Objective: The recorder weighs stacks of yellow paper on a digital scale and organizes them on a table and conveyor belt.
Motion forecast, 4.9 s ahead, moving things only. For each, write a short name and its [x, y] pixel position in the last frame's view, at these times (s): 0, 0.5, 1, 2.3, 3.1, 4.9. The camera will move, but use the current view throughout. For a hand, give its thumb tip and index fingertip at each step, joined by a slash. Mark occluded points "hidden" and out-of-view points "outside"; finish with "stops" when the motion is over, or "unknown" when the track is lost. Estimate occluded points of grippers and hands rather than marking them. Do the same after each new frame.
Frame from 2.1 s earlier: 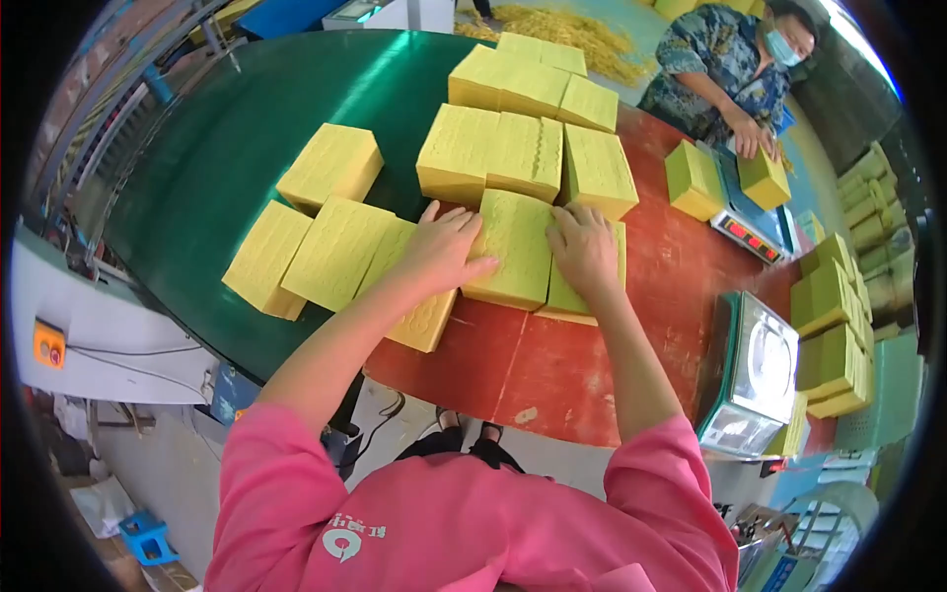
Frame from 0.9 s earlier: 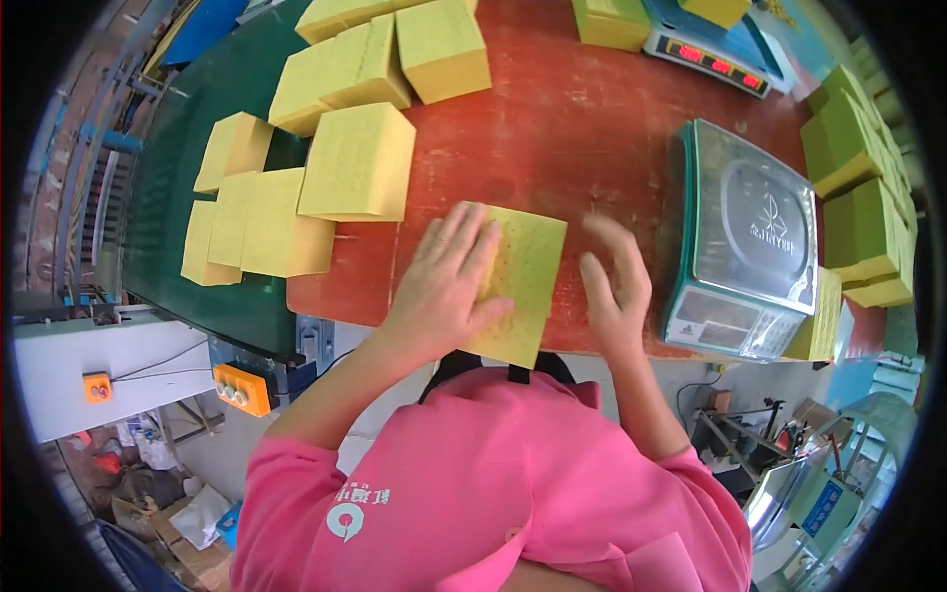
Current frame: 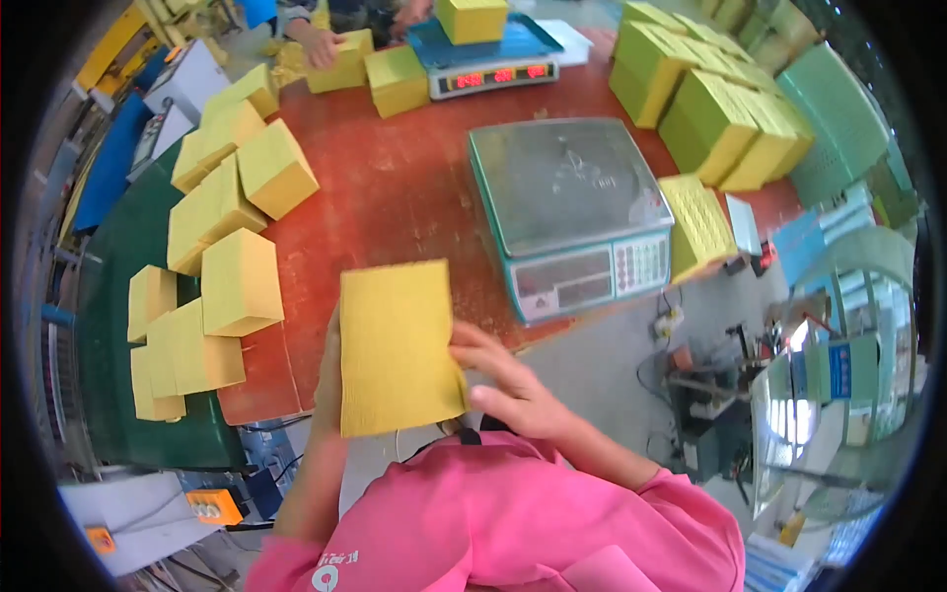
yellow paper stack: [400, 348] [578, 162] [558, 163] [579, 176] stops
yellow paper stack: [277, 169] [277, 169] [279, 174] [392, 375] [578, 86] [573, 128]
left hand: [358, 344]/[356, 307] [531, 172]/[555, 164] [292, 132]/[245, 132] [368, 414]/[361, 384] [547, 53]/[542, 69] [389, 344]/[407, 336]
right hand: [471, 398]/[450, 345] [601, 166]/[596, 118] [600, 196]/[588, 135] [391, 369]/[400, 323] [637, 93]/[608, 100] [670, 303]/[656, 297]

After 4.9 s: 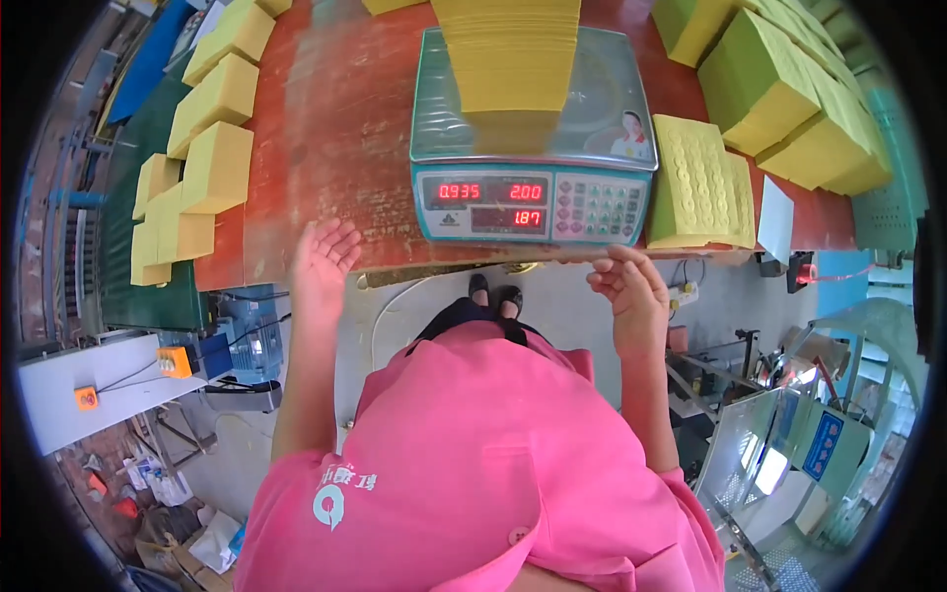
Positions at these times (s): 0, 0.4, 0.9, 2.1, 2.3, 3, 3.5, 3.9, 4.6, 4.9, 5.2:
yellow paper stack: [512, 71] [512, 71] [512, 71] [833, 232] [842, 239] [856, 249] [865, 220] stops
yellow paper stack: [507, 12] [507, 12] [507, 12] [834, 160] [852, 207] [886, 223] stops
yellow paper stack: [218, 167] [218, 167] [218, 167] [218, 167] [218, 167] [218, 167] [218, 167] [218, 167] [218, 167] [222, 165] [268, 210]
left hand: [306, 230]/[332, 225] [317, 183]/[347, 180] outside [809, 85]/[806, 114] [860, 190]/[849, 198] [886, 218]/[868, 215] [884, 253]/[878, 245] [878, 248]/[861, 218] [172, 246]/[182, 244] [208, 152]/[197, 150] [265, 221]/[239, 195]
right hand: [634, 265]/[617, 250] [615, 272]/[601, 256] [625, 55]/[610, 38] [818, 277]/[807, 249] [830, 277]/[820, 256] [836, 244]/[851, 256] [831, 246]/[839, 246] [799, 221]/[801, 199] [338, 265]/[321, 260] [319, 307]/[314, 304] [327, 295]/[326, 280]

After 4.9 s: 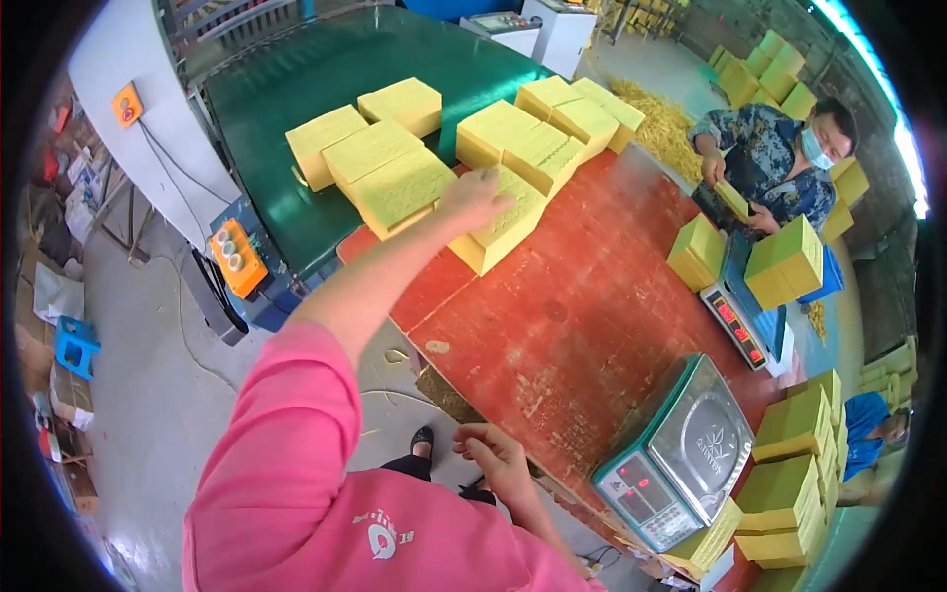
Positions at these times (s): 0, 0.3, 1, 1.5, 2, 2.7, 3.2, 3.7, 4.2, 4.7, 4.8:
yellow paper stack: [497, 221] [507, 325] [723, 412] [732, 440] stops
yellow paper stack: [404, 192] [404, 192] [404, 192] [404, 192] [417, 205] [481, 365] [462, 377] [693, 448] [786, 420] [781, 420] [778, 414]
left hand: [510, 202]/[495, 176] [508, 340]/[511, 289] [705, 410]/[711, 405] [681, 433]/[686, 456] [434, 215]/[413, 163] [416, 369]/[411, 323] [419, 378]/[437, 359] [665, 436]/[671, 424] [808, 389]/[786, 384] [802, 396]/[779, 380] [800, 383]/[777, 371]
right hand: [472, 442]/[462, 430] [469, 427]/[463, 403] [700, 482]/[755, 455] [730, 474]/[760, 443] [672, 455]/[700, 415] [507, 376]/[529, 343] [473, 400]/[512, 379] [691, 503]/[682, 471] [782, 444]/[773, 429] [773, 446]/[762, 434] [769, 447]/[760, 435]

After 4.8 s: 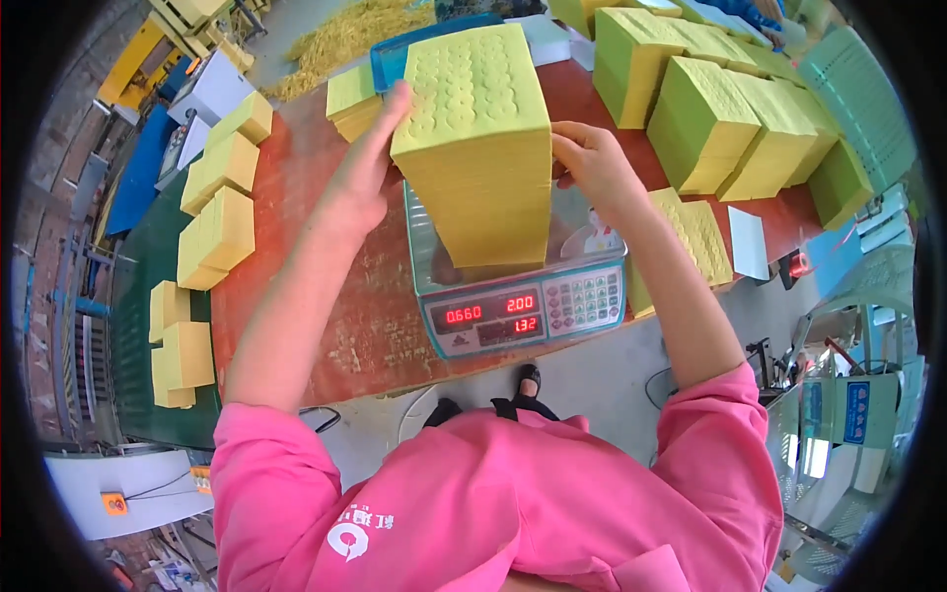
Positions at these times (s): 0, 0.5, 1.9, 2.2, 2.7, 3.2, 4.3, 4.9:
yellow paper stack: [497, 237] [506, 202] [504, 197] [504, 197] [489, 194] [537, 242] [794, 243] [814, 217]
yellow paper stack: [472, 118] [483, 99] [499, 152] [499, 152] [456, 100] [494, 158] [808, 190] [826, 174]
left hand: [402, 89]/[426, 99] [428, 140]/[450, 133] [342, 357]/[357, 348] [351, 304]/[371, 293] [425, 66]/[447, 75] [445, 121]/[476, 137] [830, 189]/[809, 196] [839, 172]/[821, 185]
right hand: [546, 136]/[537, 136] [544, 112]/[518, 115] [615, 364]/[601, 353] [604, 361]/[590, 351] [538, 164]/[524, 154] [563, 303]/[539, 295] [806, 263]/[796, 253] [805, 239]/[819, 237]

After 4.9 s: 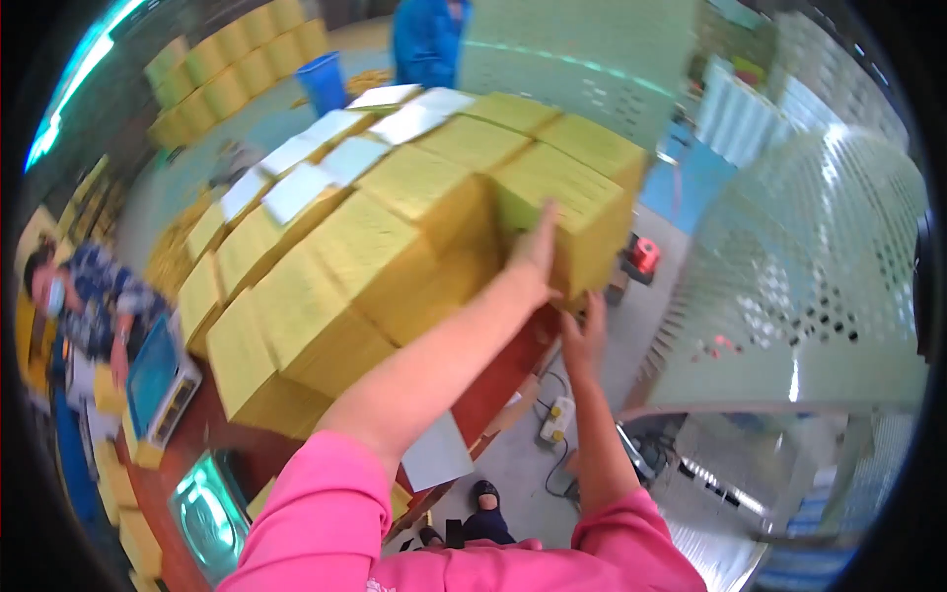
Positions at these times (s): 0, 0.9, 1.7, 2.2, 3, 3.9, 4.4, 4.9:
yellow paper stack: hidden hidden outside outside [185, 577] [189, 525] stops
left hand: [551, 201]/[553, 228] outside unknown
right hand: [570, 315]/[597, 290] outside outside outside outside outside/[175, 588] outside outside

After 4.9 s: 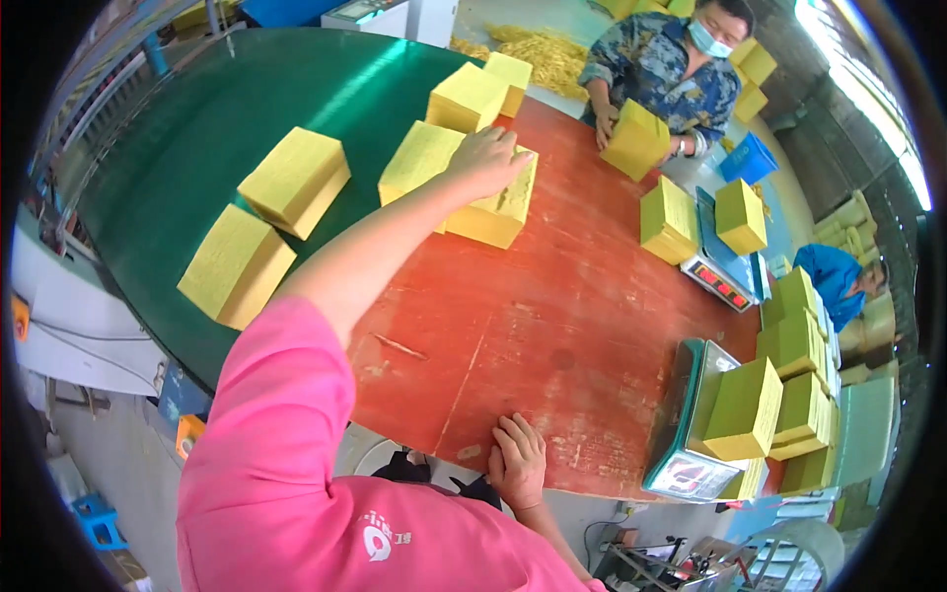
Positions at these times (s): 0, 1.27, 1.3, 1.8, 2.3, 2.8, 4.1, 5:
yellow paper stack: [493, 198] [546, 436] [544, 437] [546, 437] [546, 437] [546, 437] [516, 485] [802, 400]
torn yellow paper strip: hidden [541, 429] [539, 432] [549, 454] [572, 459] [632, 289] [652, 264] [652, 264]
left hand: [526, 163]/[510, 139] [534, 467]/[535, 440] [535, 467]/[536, 442] [527, 480]/[528, 481] [518, 490]/[520, 489] [458, 462]/[458, 443] [469, 486]/[477, 459] [819, 367]/[799, 366]
right hand: [498, 448]/[499, 430] [588, 432]/[593, 418] [589, 434]/[594, 421] [594, 449]/[601, 449] [619, 452]/[625, 448] [672, 347]/[669, 334] [543, 502]/[547, 469] [797, 420]/[788, 408]

